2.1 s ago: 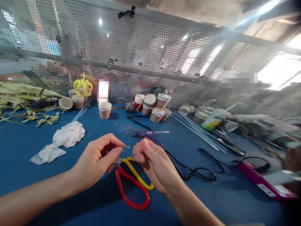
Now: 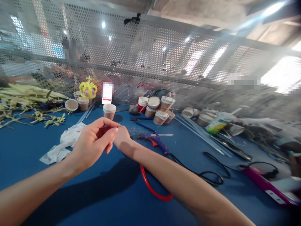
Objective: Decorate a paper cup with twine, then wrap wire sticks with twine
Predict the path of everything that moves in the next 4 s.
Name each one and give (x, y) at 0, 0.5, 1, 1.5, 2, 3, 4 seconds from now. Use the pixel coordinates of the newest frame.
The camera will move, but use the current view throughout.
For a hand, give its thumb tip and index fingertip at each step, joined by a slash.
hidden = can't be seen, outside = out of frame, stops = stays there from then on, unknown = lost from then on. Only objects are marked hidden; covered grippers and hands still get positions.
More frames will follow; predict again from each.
small twine-wrapped wire stick: (119, 127) (121, 127) (130, 140) (132, 147) (130, 147) stops
left hand: (116, 130)/(117, 130) (117, 129)/(117, 129) (125, 141)/(126, 143) (128, 148)/(129, 150) (127, 148)/(129, 150) (126, 148)/(128, 150) (130, 148)/(125, 149)
right hand: (113, 134)/(113, 137) (133, 217)/outside unknown

